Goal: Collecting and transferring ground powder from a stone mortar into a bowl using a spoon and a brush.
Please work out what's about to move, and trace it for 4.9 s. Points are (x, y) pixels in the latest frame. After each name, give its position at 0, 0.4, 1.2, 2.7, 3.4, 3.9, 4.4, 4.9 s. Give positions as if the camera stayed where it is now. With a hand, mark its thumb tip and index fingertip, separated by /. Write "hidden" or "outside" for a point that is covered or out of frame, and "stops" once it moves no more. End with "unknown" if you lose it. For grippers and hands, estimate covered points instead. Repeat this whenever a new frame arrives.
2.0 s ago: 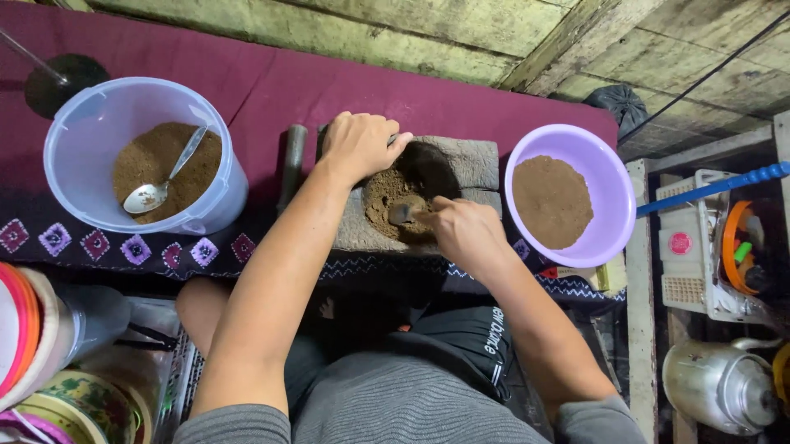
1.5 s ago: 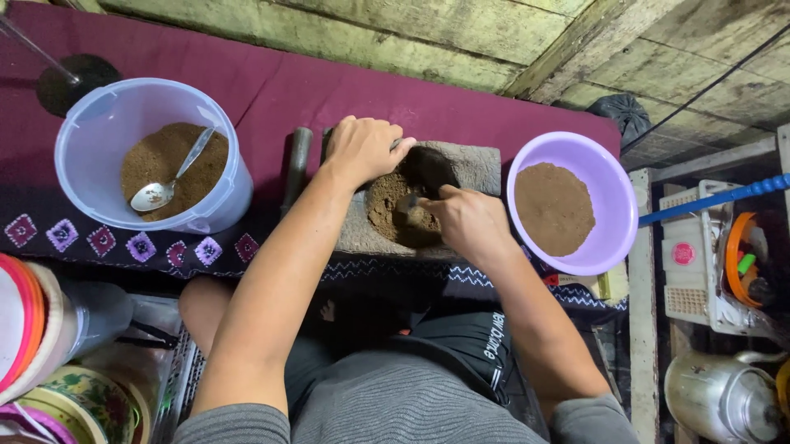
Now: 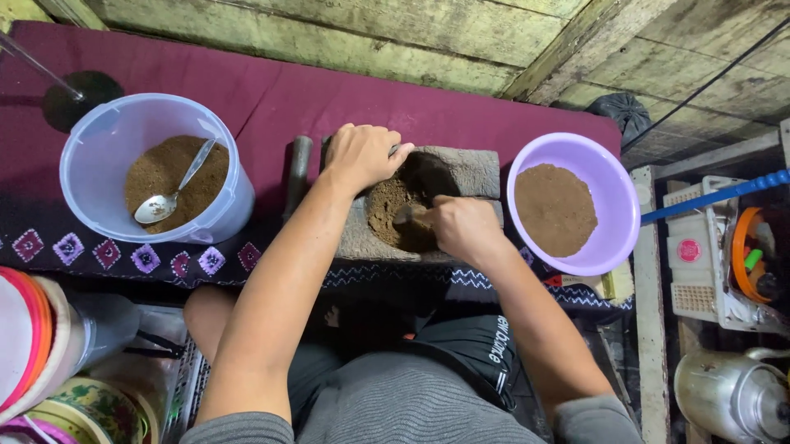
right hand: (436, 220)/(429, 221) (436, 221)/(431, 227) (452, 213)/(432, 218) (440, 209)/(430, 220) (446, 210)/(430, 219) (443, 213)/(432, 216) (446, 210)/(430, 215) (459, 216)/(442, 216)

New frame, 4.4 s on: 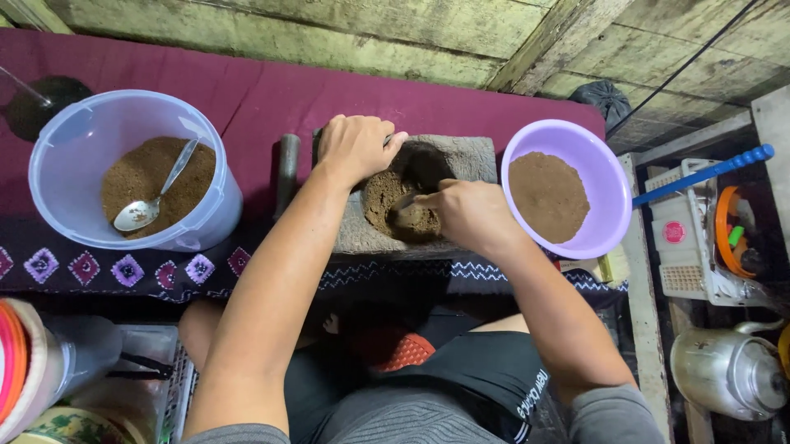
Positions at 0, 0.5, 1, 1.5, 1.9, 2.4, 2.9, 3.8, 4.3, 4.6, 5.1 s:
rectangular stone mortar: (411, 195) (408, 193) (405, 193) (404, 192) (405, 191) (406, 192) (403, 193) (399, 193) stops
right hand: (441, 200)/(425, 206) (455, 204)/(438, 206) (443, 209)/(436, 218) (436, 206)/(437, 214) (438, 209)/(435, 214) (439, 206)/(426, 205) (450, 204)/(442, 215) (452, 203)/(457, 219) (428, 202)/(431, 215) (438, 203)/(441, 219) (423, 201)/(427, 215)

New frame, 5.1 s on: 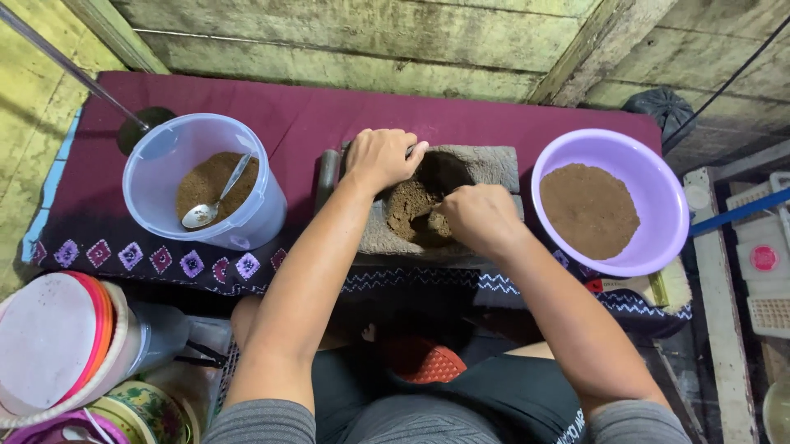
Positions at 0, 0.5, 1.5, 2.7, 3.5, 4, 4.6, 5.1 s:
metal spoon: (441, 207) (439, 208) (461, 195) (442, 197) (437, 193) (436, 197) (444, 200) (436, 194)
right hand: (454, 207)/(459, 221) (460, 206)/(463, 212) (486, 199)/(473, 203) (458, 199)/(465, 215) (463, 177)/(477, 196) (460, 185)/(475, 196) (462, 195)/(474, 209) (460, 189)/(471, 201)

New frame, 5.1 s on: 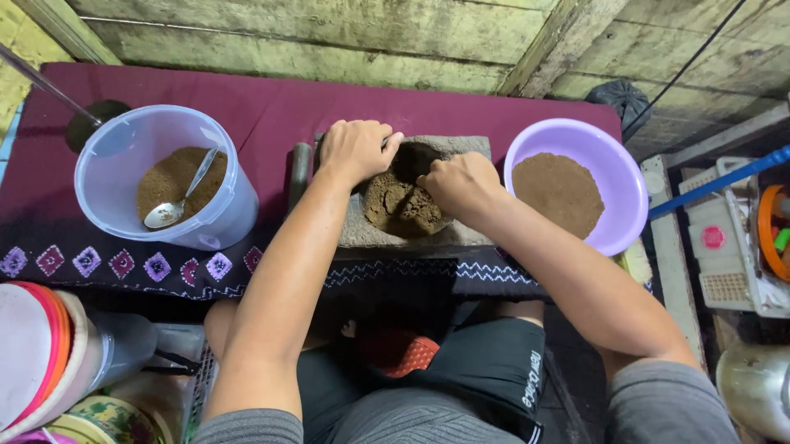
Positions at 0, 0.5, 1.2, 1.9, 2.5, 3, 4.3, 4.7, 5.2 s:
metal spoon: (415, 186) (407, 187) (402, 210) (405, 193) (405, 191) (414, 188) (389, 193) (389, 178) (376, 184)
left hand: (396, 135)/(378, 146) (395, 133)/(379, 146) (396, 135)/(379, 150) (395, 136)/(378, 148) (394, 139)/(380, 150) (393, 138)/(378, 153) (377, 185)/(367, 199) (378, 170)/(374, 178) (384, 175)/(379, 188)
right hand: (438, 180)/(449, 192) (429, 185)/(439, 198) (424, 204)/(434, 213) (422, 196)/(429, 209) (426, 180)/(434, 189) (435, 180)/(442, 189) (461, 187)/(465, 187) (461, 188)/(464, 191) (456, 189)/(460, 191)

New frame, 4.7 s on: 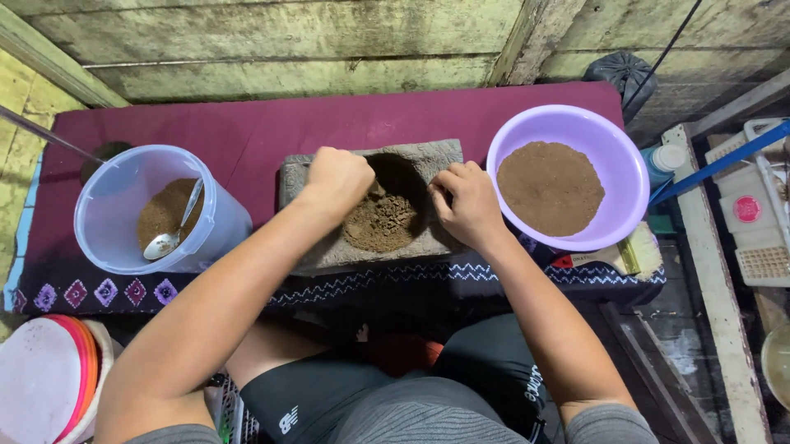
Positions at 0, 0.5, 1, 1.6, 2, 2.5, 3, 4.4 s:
metal spoon: (364, 184) (355, 191) (356, 185) (352, 192) (364, 189) (357, 182) (360, 188) (345, 195)
left hand: (351, 177)/(350, 185) (361, 181)/(359, 194) (362, 175)/(362, 185) (342, 183)/(343, 197) (364, 184)/(363, 193) (359, 168)/(358, 176) (359, 181)/(360, 191) (342, 201)/(337, 205)
right hand: (431, 188)/(435, 190) (428, 189)/(433, 191) (397, 165)/(412, 144) (391, 154)/(412, 145) (393, 156)/(412, 144) (394, 148)/(410, 144) stops

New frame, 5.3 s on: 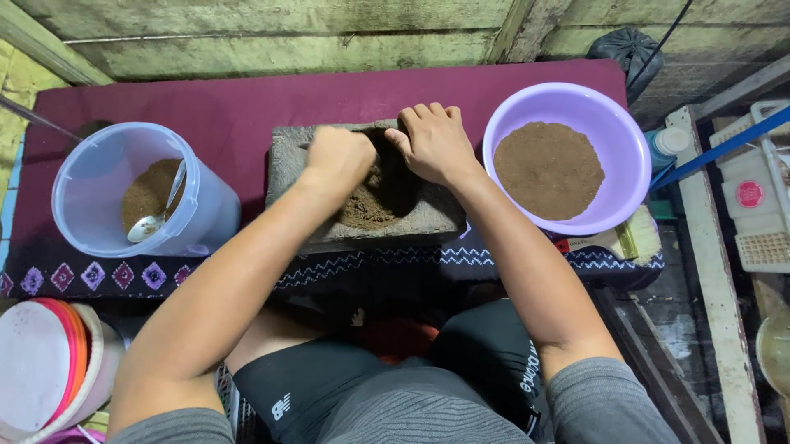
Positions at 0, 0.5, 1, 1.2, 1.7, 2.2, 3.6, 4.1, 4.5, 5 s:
metal spoon: (349, 159) (352, 165) (360, 164) (367, 164) (357, 166) (364, 170) (344, 144) (371, 139) (420, 147) (385, 178)
left hand: (356, 150)/(352, 162) (355, 159)/(355, 170) (364, 162)/(361, 170) (371, 160)/(369, 167) (352, 157)/(351, 168) (369, 164)/(367, 172) (338, 155)/(324, 156) (370, 139)/(364, 173) (322, 113)/(315, 129) (348, 97)/(342, 116)
right hand: (389, 132)/(404, 121) (395, 120)/(403, 124) (393, 121)/(404, 123) (392, 122)/(403, 122) (392, 121)/(403, 124) (391, 127)/(404, 125) (414, 112)/(413, 111) (370, 173)/(364, 150) (433, 162)/(419, 159) (390, 175)/(408, 184)

